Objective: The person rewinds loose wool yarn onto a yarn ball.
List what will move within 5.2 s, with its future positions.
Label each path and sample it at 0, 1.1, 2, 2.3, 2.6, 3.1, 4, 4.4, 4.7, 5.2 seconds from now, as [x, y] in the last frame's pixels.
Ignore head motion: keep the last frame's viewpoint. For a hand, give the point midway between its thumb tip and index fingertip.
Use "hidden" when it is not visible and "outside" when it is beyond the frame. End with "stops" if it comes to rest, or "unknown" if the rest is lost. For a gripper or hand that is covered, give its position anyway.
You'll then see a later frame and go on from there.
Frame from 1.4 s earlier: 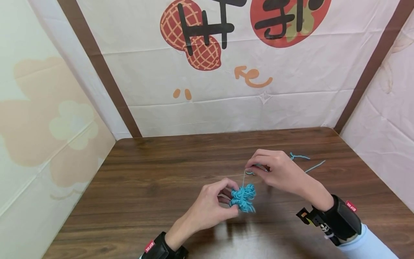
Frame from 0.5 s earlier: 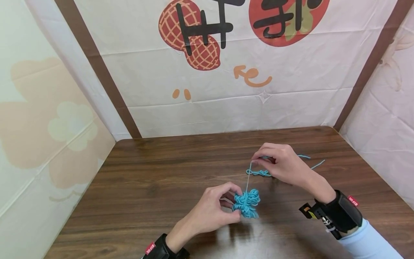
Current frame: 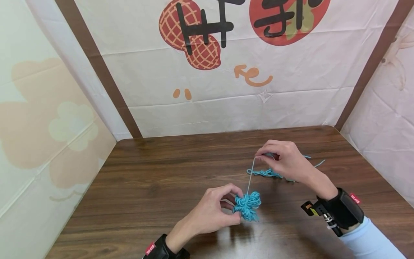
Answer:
turquoise yarn ball: [247, 206] [230, 178] [241, 195] [244, 195] [245, 197] [249, 202] [244, 193] [217, 166] [218, 165] [230, 176]
loose tangle of turquoise yarn: [269, 173] [261, 198] [267, 202] [269, 200] [271, 194] [275, 190] [275, 186] [270, 196] [265, 195] [258, 197]
left hand: [233, 206] [219, 182] [230, 195] [231, 198] [232, 200] [236, 204] [229, 196] [207, 170] [206, 171] [218, 181]
right hand: [249, 158] [235, 203] [236, 188] [237, 181] [241, 172] [247, 163] [252, 157] [244, 180] [239, 193] [236, 200]

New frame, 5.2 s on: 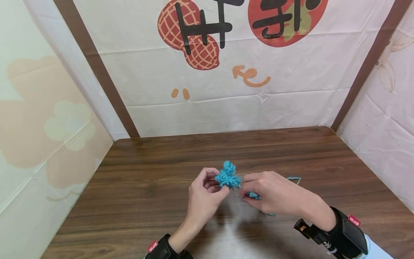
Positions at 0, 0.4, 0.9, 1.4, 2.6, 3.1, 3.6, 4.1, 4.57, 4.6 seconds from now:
turquoise yarn ball: [228, 176] [240, 193] [246, 196] [249, 201] [219, 166] [221, 168] [235, 188] [243, 194] [247, 198] [247, 198]
loose tangle of turquoise yarn: [256, 196] [264, 204] [266, 199] [268, 192] [268, 193] [256, 197] [259, 208] [266, 195] [273, 186] [274, 187]
left hand: [217, 181] [229, 192] [232, 196] [235, 202] [208, 172] [209, 173] [225, 189] [230, 195] [233, 200] [233, 200]
right hand: [234, 200] [234, 187] [238, 178] [246, 164] [245, 176] [235, 200] [233, 193] [238, 178] [244, 167] [244, 167]

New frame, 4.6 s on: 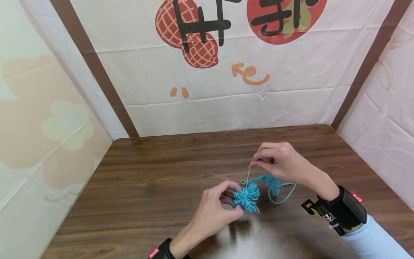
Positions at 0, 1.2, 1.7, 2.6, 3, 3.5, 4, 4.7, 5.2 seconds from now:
turquoise yarn ball: [246, 197] [251, 193] [218, 162] [240, 193] [245, 198] [248, 200] [248, 202] [250, 211] [220, 166]
loose tangle of turquoise yarn: [274, 186] [281, 172] [265, 197] [263, 201] [269, 200] [275, 191] [276, 186] [277, 184] [275, 191]
left hand: [232, 200] [235, 195] [207, 169] [228, 192] [232, 198] [234, 201] [234, 203] [236, 211] [210, 172]
right hand: [244, 166] [253, 150] [237, 186] [234, 188] [239, 181] [246, 171] [249, 162] [252, 159] [243, 175]

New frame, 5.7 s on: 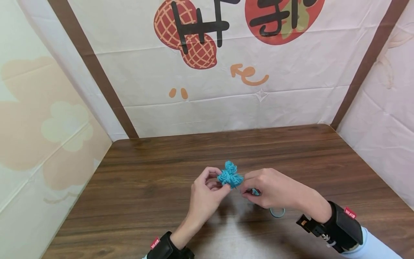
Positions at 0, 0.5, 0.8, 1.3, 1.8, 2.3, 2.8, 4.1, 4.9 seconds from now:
turquoise yarn ball: [230, 176] [237, 192] [244, 204] [247, 209] [248, 213] [248, 214] [248, 215] [220, 168] [235, 192]
loose tangle of turquoise yarn: [265, 198] [268, 205] [267, 202] [267, 197] [270, 192] [272, 186] [273, 183] [266, 199] [263, 204]
left hand: [218, 180] [227, 194] [231, 204] [233, 209] [235, 213] [235, 214] [234, 214] [208, 173] [224, 191]
right hand: [236, 196] [236, 193] [237, 190] [240, 179] [246, 171] [250, 166] [252, 161] [236, 195] [230, 186]

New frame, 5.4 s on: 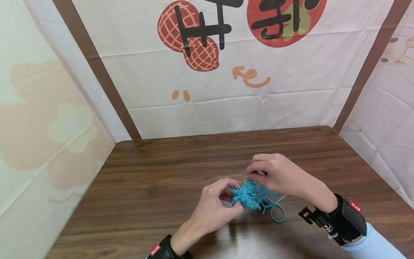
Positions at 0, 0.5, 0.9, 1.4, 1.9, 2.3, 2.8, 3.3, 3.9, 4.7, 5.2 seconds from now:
turquoise yarn ball: [246, 196] [248, 203] [249, 205] [252, 210] [251, 213] [252, 205] [218, 166] [225, 175] [239, 200] [246, 208] [248, 213]
loose tangle of turquoise yarn: [267, 199] [268, 193] [271, 188] [274, 184] [275, 183] [275, 184] [269, 196] [261, 199] [262, 208] [268, 203] [270, 199]
left hand: [231, 196] [233, 203] [235, 205] [236, 210] [236, 213] [233, 205] [206, 172] [213, 178] [227, 198] [231, 207] [233, 211]
right hand: [239, 178] [243, 172] [246, 167] [252, 161] [255, 156] [255, 156] [246, 185] [239, 201] [235, 195] [240, 185] [244, 179]

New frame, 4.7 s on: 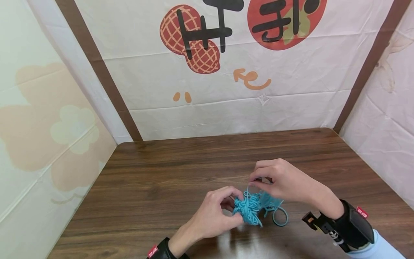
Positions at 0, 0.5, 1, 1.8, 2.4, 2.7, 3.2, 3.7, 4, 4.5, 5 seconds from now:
turquoise yarn ball: [248, 209] [250, 213] [250, 215] [249, 217] [221, 171] [226, 178] [242, 200] [239, 197] [232, 183] [247, 193] [226, 170]
loose tangle of turquoise yarn: [270, 204] [272, 199] [274, 192] [276, 187] [269, 202] [261, 203] [263, 210] [264, 207] [264, 205] [265, 204] [264, 207]
left hand: [233, 208] [235, 212] [236, 213] [235, 216] [209, 175] [214, 181] [233, 196] [230, 196] [224, 185] [234, 196] [215, 176]
right hand: [242, 186] [246, 180] [251, 171] [256, 162] [246, 191] [240, 207] [237, 197] [238, 195] [237, 202] [236, 175] [236, 185]

